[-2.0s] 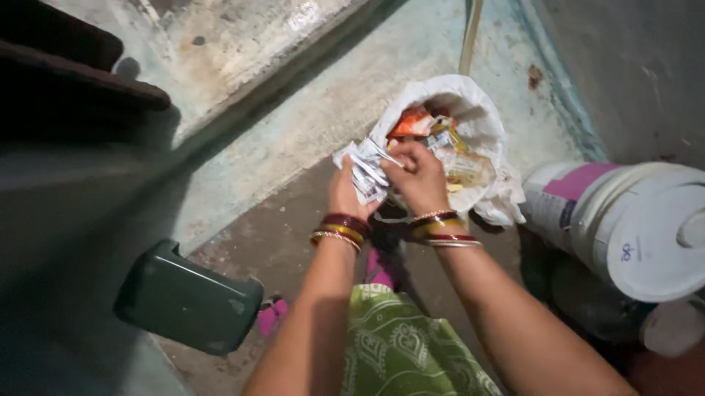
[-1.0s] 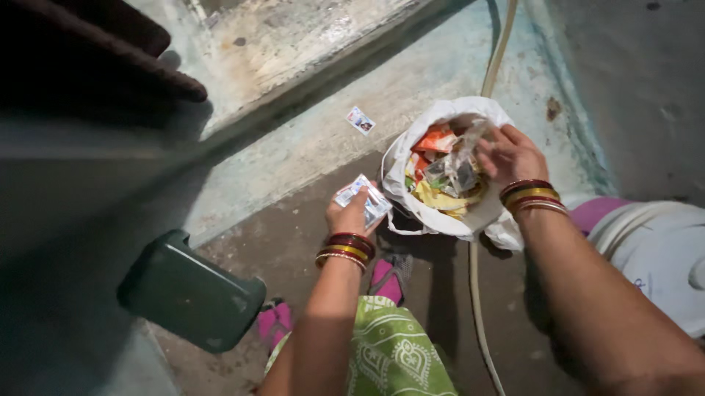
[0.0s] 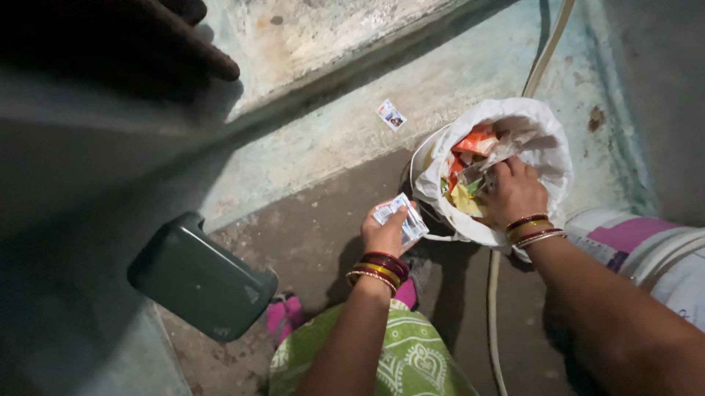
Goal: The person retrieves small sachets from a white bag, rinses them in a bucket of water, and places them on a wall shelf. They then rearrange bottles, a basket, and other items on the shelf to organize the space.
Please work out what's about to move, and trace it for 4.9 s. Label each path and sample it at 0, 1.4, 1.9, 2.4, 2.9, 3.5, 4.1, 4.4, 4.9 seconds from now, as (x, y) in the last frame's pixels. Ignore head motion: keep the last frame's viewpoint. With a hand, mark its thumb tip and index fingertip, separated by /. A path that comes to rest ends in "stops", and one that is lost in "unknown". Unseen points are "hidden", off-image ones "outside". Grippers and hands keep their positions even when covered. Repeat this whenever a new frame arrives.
bunch of small white sachets: (401, 219) (454, 240) (432, 232) (429, 227) (453, 237) (430, 230) (433, 232) (450, 237) (444, 241)
green and orange sachet: hidden hidden hidden hidden (481, 183) (481, 183) (506, 187) (553, 191) (461, 250)
clear plastic wrapper: (493, 156) (508, 159) stops
yellow wrapper: hidden (515, 186) (515, 186) (515, 186) (515, 186) (515, 186) (511, 169) stops
left hand: (404, 208)/(397, 200) (462, 215)/(456, 226) (436, 216)/(426, 213) (432, 213)/(423, 208) (451, 222)/(444, 217) (436, 217)/(427, 211) (440, 220)/(429, 215) (457, 226)/(446, 221) (457, 228)/(443, 226)
right hand: (480, 200)/(495, 166) (470, 244)/(472, 238) (508, 172)/(508, 160) (474, 167)/(477, 177) (475, 229)/(477, 223) (474, 195)/(487, 201) (510, 200)/(516, 198) (551, 207)/(560, 199) (472, 252)/(471, 245)

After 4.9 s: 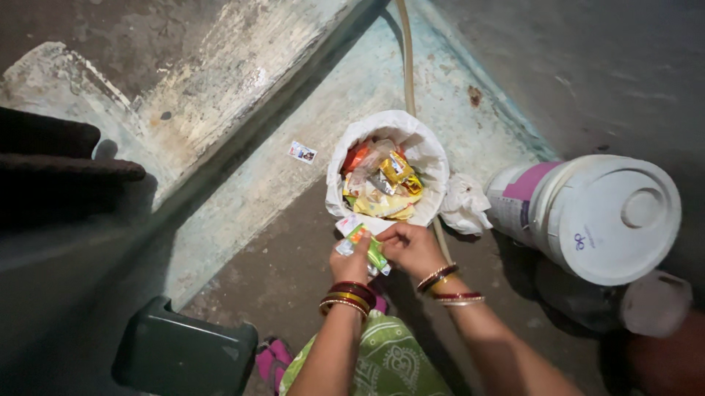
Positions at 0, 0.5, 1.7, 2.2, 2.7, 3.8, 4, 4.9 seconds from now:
bunch of small white sachets: (361, 244) (343, 238) (319, 266) (328, 243) (322, 217) hidden hidden hidden
green and orange sachet: (369, 249) (349, 238) (326, 270) (336, 249) (333, 216) hidden hidden hidden
left hand: (366, 230)/(358, 231) (344, 227)/(340, 228) (321, 256)/(319, 257) (329, 236)/(327, 233) (325, 195)/(330, 183) unknown
right hand: (386, 245)/(384, 240) (386, 176)/(390, 181) (399, 175)/(405, 171) (371, 192)/(367, 207) (334, 247)/(323, 225) unknown

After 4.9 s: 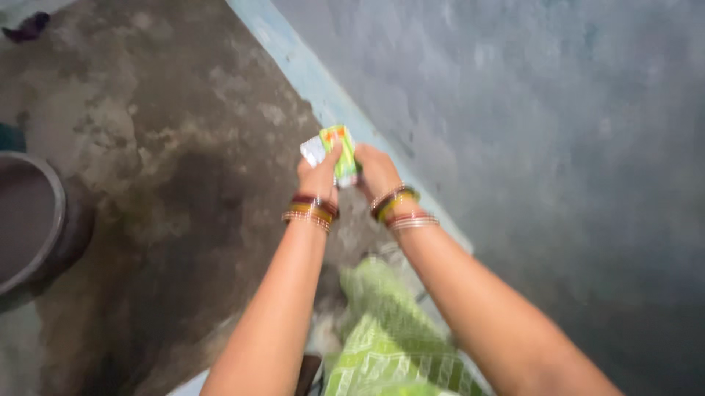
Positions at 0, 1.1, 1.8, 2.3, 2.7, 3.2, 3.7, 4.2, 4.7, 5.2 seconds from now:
bunch of small white sachets: (329, 155) outside outside outside outside outside outside outside outside outside
green and orange sachet: (339, 151) outside outside outside outside outside outside outside outside outside
left hand: (337, 146)/(332, 139) outside outside outside outside outside outside outside outside outside
right hand: (353, 146)/(343, 150) outside outside outside outside outside outside outside outside outside

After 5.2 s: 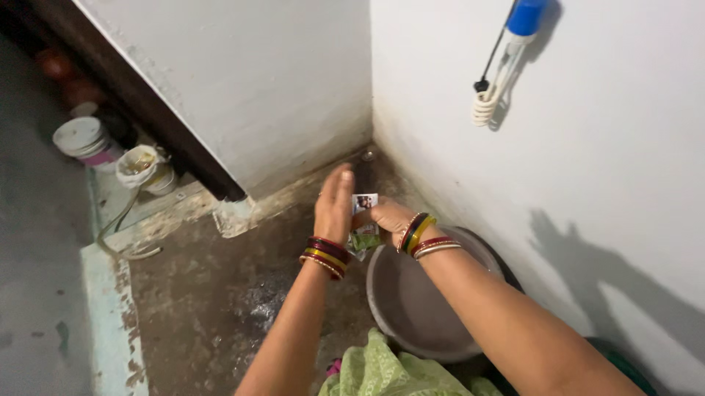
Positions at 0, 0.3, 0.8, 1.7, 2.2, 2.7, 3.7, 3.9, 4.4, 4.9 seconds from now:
bunch of small white sachets: (365, 223) (347, 236) (339, 248) (347, 279) (352, 266) (347, 253) (349, 257) (349, 262) (352, 263) (363, 265)
green and orange sachet: (365, 235) (344, 246) (344, 264) (345, 280) (350, 266) (349, 262) (347, 253) (348, 259) (349, 260) (363, 261)
left hand: (344, 178)/(345, 168) (325, 212)/(340, 214) (323, 228)/(341, 231) (348, 270)/(348, 269) (354, 256)/(351, 257) (350, 250)/(348, 245) (353, 261)/(340, 242) (351, 268)/(343, 249) (339, 257)/(349, 257) (357, 264)/(357, 256)
right hand: (354, 218)/(348, 213) (336, 226)/(334, 227) (331, 228)/(338, 224) (423, 285)/(416, 285) (393, 261)/(391, 259) (358, 255)/(355, 254) (348, 247)/(346, 248) (352, 255)/(348, 257) (347, 260)/(352, 262) (361, 261)/(360, 264)

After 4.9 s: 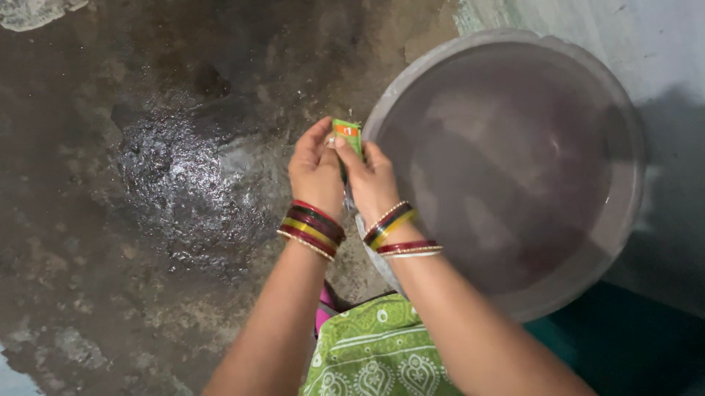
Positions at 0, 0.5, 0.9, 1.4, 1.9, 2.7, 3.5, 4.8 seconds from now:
bunch of small white sachets: (346, 148) (444, 186) (414, 164) (370, 71) hidden hidden hidden hidden
green and orange sachet: (347, 139) (446, 174) (415, 150) (370, 65) hidden hidden hidden hidden
left hand: (331, 144)/(331, 120) (406, 180)/(402, 163) (398, 135)/(412, 143) (345, 76)/(351, 59) unknown
right hand: (343, 141)/(338, 144) (438, 177)/(451, 173) (414, 158)/(407, 153) (361, 73)/(339, 90) unknown

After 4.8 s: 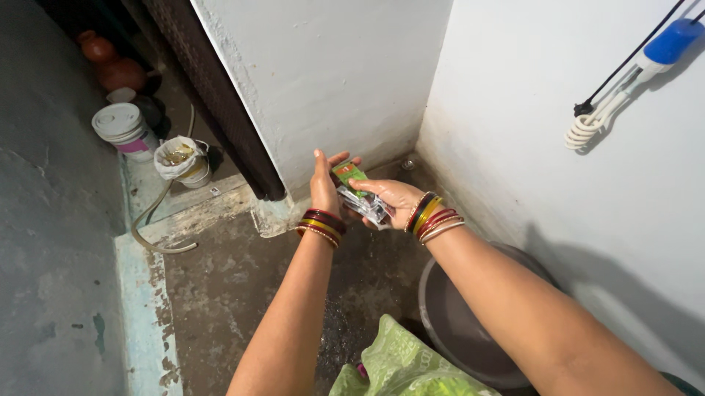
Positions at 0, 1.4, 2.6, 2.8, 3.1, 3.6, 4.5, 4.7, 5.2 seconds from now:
bunch of small white sachets: (361, 195) (362, 198) (367, 205) (368, 204) (369, 209) (367, 194) (359, 176) (360, 187) (352, 161)
green and orange sachet: (351, 179) (363, 205) (368, 222) (365, 221) (364, 223) (362, 205) (358, 172) (356, 187) (345, 164)
left hand: (314, 153)/(349, 157) (353, 188)/(364, 184) (352, 188)/(363, 187) (351, 186)/(364, 187) (353, 190)/(365, 188) (359, 184)/(362, 182) (320, 164)/(349, 164) (324, 151)/(355, 162) (316, 116)/(340, 118)
right hand: (353, 181)/(347, 193) (365, 152)/(367, 161) (364, 187)/(372, 175) (363, 191)/(368, 184) (371, 195)/(367, 182) (369, 177)/(358, 189) (353, 171)/(347, 168) (359, 176)/(348, 179) (342, 147)/(336, 153)

